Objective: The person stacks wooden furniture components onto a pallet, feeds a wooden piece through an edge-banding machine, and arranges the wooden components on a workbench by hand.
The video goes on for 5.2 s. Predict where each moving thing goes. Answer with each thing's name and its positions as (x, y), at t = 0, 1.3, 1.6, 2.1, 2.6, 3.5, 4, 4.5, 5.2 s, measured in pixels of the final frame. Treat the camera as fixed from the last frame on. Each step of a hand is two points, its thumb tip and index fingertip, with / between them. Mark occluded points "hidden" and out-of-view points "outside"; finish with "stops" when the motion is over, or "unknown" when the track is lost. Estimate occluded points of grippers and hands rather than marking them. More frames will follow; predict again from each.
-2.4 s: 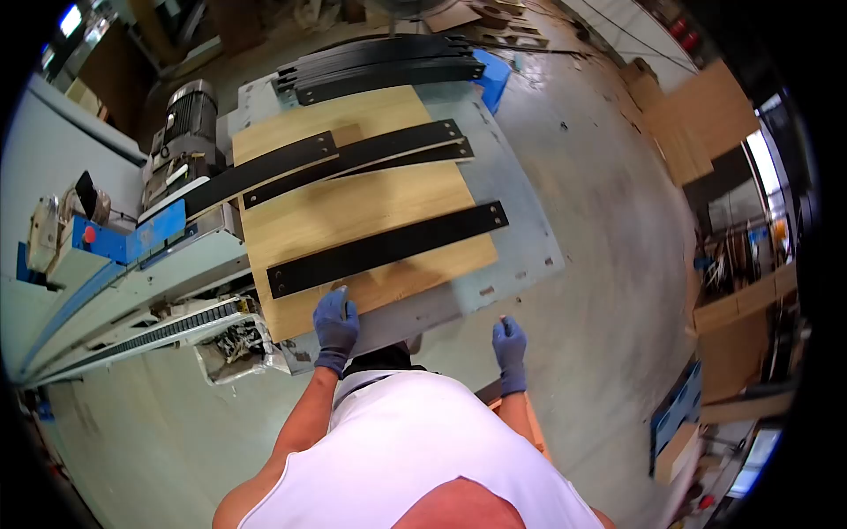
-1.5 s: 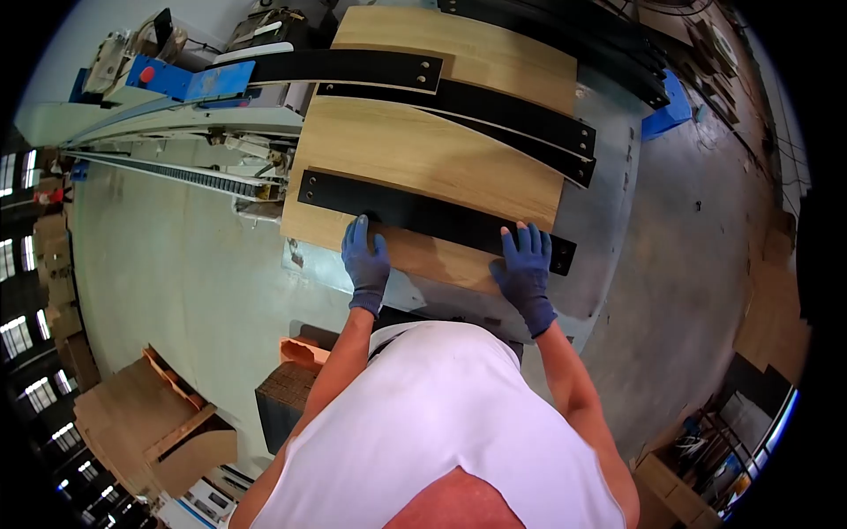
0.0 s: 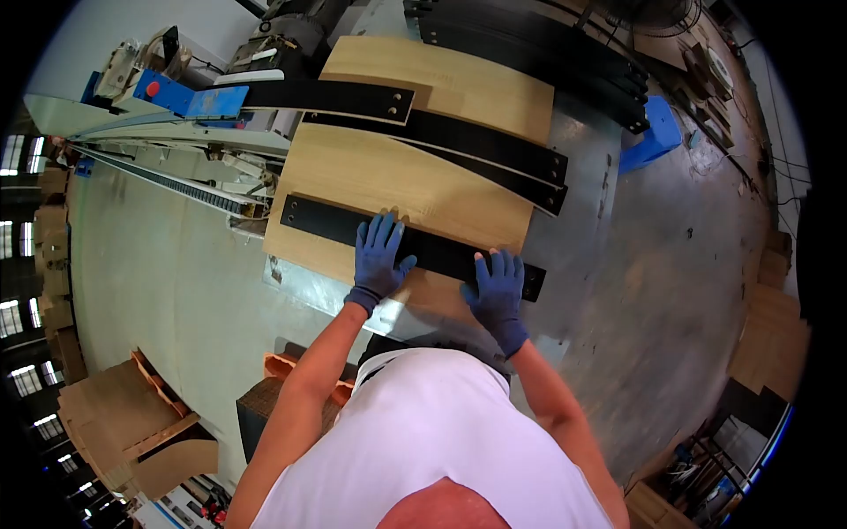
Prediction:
black wooden slat with drilled holes: hidden hidden (232, 116) (232, 116) (267, 101) (437, 253) (391, 285) (388, 277) (389, 268)
left hand: (413, 257)/(402, 222) (404, 251)/(395, 225) (402, 251)/(393, 226) (399, 251)/(391, 228) (399, 249)/(391, 225) (336, 216)/(359, 201) (270, 260)/(274, 232) (276, 238)/(283, 210) (278, 234)/(290, 211)
right hand: (469, 284)/(481, 255) (459, 279)/(473, 253) (457, 279)/(471, 254) (429, 247)/(438, 218) (367, 127)/(365, 83) (503, 328)/(531, 289) (495, 341)/(520, 313) (500, 338)/(522, 308) (509, 323)/(526, 295)

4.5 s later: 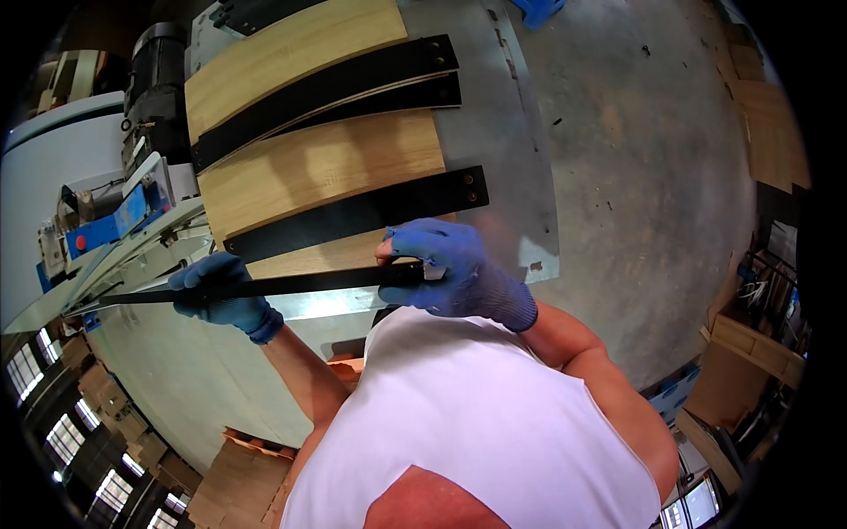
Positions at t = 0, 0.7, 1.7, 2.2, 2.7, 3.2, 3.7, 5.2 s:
black wooden slat with drilled holes: (265, 286) (263, 278) (276, 274) (271, 290) (238, 276) (218, 271) (246, 267) (255, 281)
black wooden slat with drilled holes: hidden hidden (192, 146) (192, 146) (192, 146) (187, 151) (259, 146) (329, 196)
left hand: (177, 309)/(171, 286) (182, 303)/(178, 280) (171, 317)/(166, 295) (160, 354)/(148, 330) (163, 302)/(161, 278) (187, 283)/(193, 264) (191, 283)/(199, 257) (186, 295)/(193, 264)
right hand: (386, 292)/(384, 251) (393, 268)/(387, 232) (431, 243)/(448, 204) (432, 236)/(448, 202) (388, 163)/(382, 143) (233, 113)/(249, 90) (387, 141)/(386, 123) (409, 187)/(420, 150)

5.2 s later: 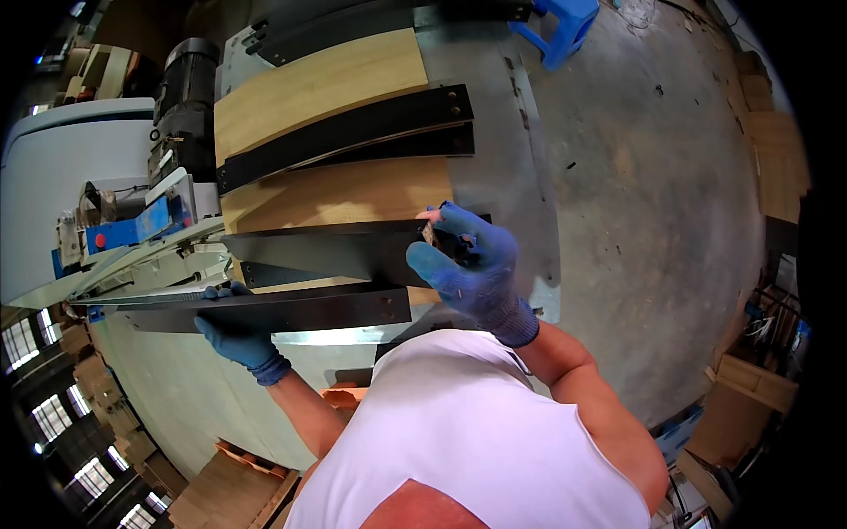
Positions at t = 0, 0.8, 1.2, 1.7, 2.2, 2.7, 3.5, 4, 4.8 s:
black wooden slat with drilled holes: (265, 312) (306, 321) (311, 305) (292, 296) (294, 292) (304, 298) (316, 284) (301, 306) (304, 302)
black wooden slat with drilled holes: (337, 250) (281, 253) (279, 253) (284, 257) (277, 255) (277, 254) (306, 237) (275, 268) (274, 290)
left hand: (198, 318)/(207, 290) (241, 299)/(263, 276) (244, 292)/(256, 268) (235, 292)/(248, 265) (241, 285)/(247, 259) (249, 285)/(254, 258) (256, 270)/(266, 246) (248, 287)/(254, 263) (250, 289)/(265, 254)
right hand: (411, 252)/(423, 218) (356, 231)/(358, 200) (363, 210)/(357, 200) (362, 197)/(351, 211) (366, 184)/(357, 204) (390, 208)/(380, 205) (420, 199)/(406, 195) (356, 320)/(327, 254) (381, 333)/(337, 304)

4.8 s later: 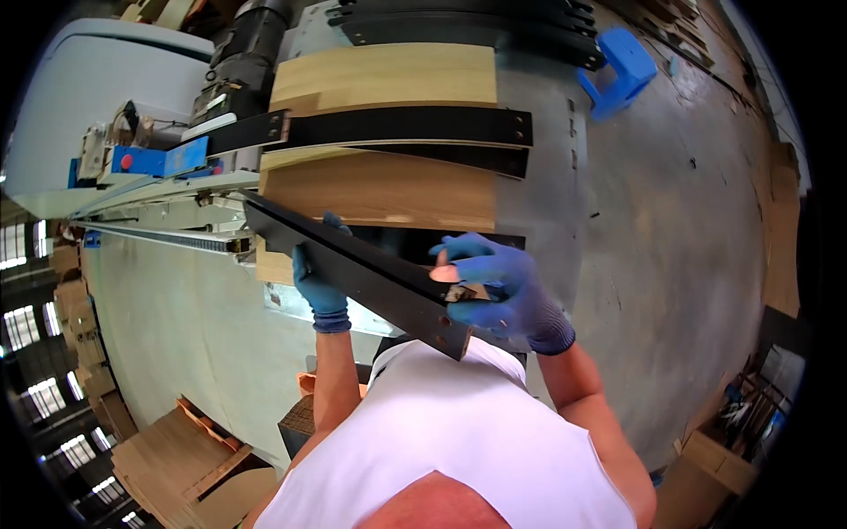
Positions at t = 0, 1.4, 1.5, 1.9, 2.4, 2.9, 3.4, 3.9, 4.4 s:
black wooden slat with drilled holes: (347, 274) (296, 253) (290, 257) (283, 265) (324, 269) (351, 296) (350, 302) (348, 302) (294, 339)
black wooden slat with drilled holes: (351, 249) (300, 225) (291, 229) (284, 238) (329, 240) (359, 269) (357, 269) (336, 260) (283, 305)
black wooden slat with drilled holes: (246, 132) (247, 123) (238, 127) (255, 133) (374, 224) (455, 262) (482, 287) (402, 315) (294, 322)
left hand: (296, 247)/(319, 217) (294, 247)/(307, 230) (288, 252)/(301, 236) (282, 263)/(292, 246) (305, 263)/(314, 248) (298, 274)/(310, 251) (296, 275)/(304, 249) (283, 282)/(289, 256) (234, 332)/(238, 309)
right hand: (456, 310)/(434, 272) (340, 102)/(349, 99) (332, 107)/(337, 105) (430, 115)/(430, 108) (550, 238)/(547, 217) (542, 278)/(543, 242) (534, 300)/(539, 257) (561, 283)/(553, 246) (445, 250)/(424, 247)

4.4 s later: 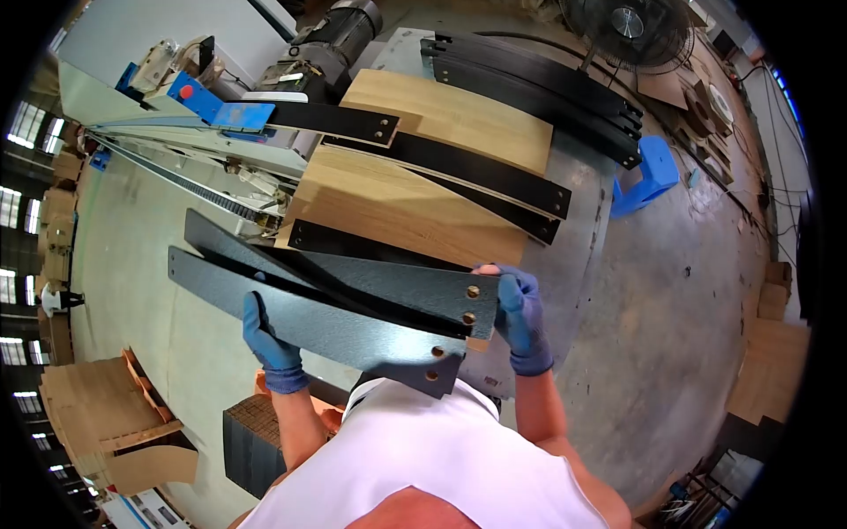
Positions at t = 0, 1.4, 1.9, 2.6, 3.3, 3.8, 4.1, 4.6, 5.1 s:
black wooden slat with drilled holes: (307, 325) (314, 292) (311, 296) (328, 313) (329, 317) (335, 312) (338, 306) stops
black wooden slat with drilled holes: (307, 288) (306, 267) (302, 267) (308, 277) (307, 278) (309, 272) (311, 263) (321, 267) (320, 267)
black wooden slat with drilled holes: (390, 287) (363, 277) (359, 281) (369, 293) (375, 296) (381, 290) stops
black wooden slat with drilled holes: (328, 119) (351, 121) (401, 135) (491, 207) (476, 215) (458, 216) (441, 214) (450, 211) (430, 209)
left hand: (247, 297)/(258, 276) (282, 271)/(291, 265) (279, 274)/(289, 266) (288, 285)/(295, 276) (287, 291)/(296, 279) (292, 287)/(301, 275) (300, 283)/(309, 272) (310, 282)/(318, 273) (308, 283)/(317, 274)
right hand: (500, 277)/(477, 271) (404, 131)/(412, 128) (453, 176)/(459, 163) (527, 257)/(532, 232) (520, 266)/(528, 235) (518, 261)/(523, 244) (519, 257)/(523, 240) (558, 258)/(560, 243) (519, 246)/(521, 237)

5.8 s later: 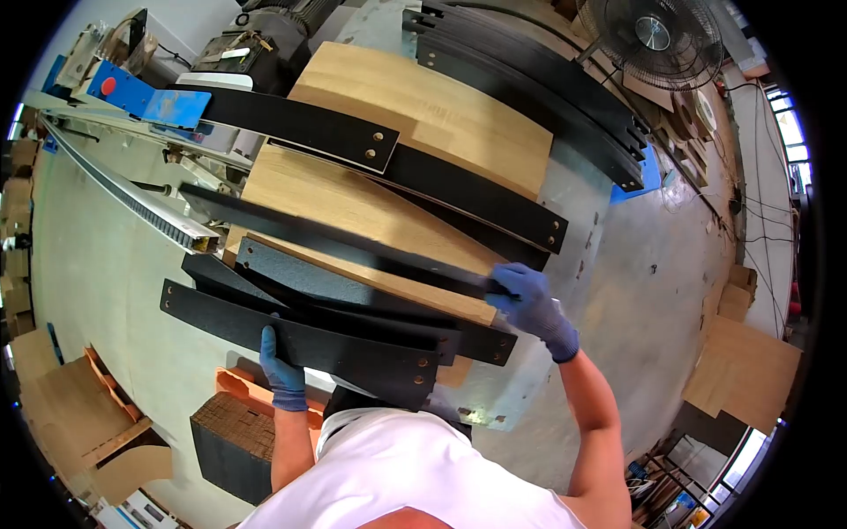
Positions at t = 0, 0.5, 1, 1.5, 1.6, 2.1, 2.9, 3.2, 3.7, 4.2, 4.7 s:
black wooden slat with drilled holes: (341, 245) (504, 140) (533, 125) (532, 127) (531, 130) (529, 130) (535, 119) (537, 127) stops
small pile of black wooden slats: (437, 189) (437, 189) (437, 189) (437, 189) (437, 189) (437, 189) (437, 189) (437, 189) (437, 189) (456, 208) (460, 220)
right hand: (494, 290)/(497, 278) (601, 208)/(606, 194) (608, 170)/(615, 158) (606, 175)/(613, 162) (604, 179)/(612, 165) (600, 182)/(608, 171) (605, 162)/(609, 153) (534, 183)/(538, 161) (471, 209)/(475, 163) (474, 197)/(469, 165) (468, 202)/(475, 177)

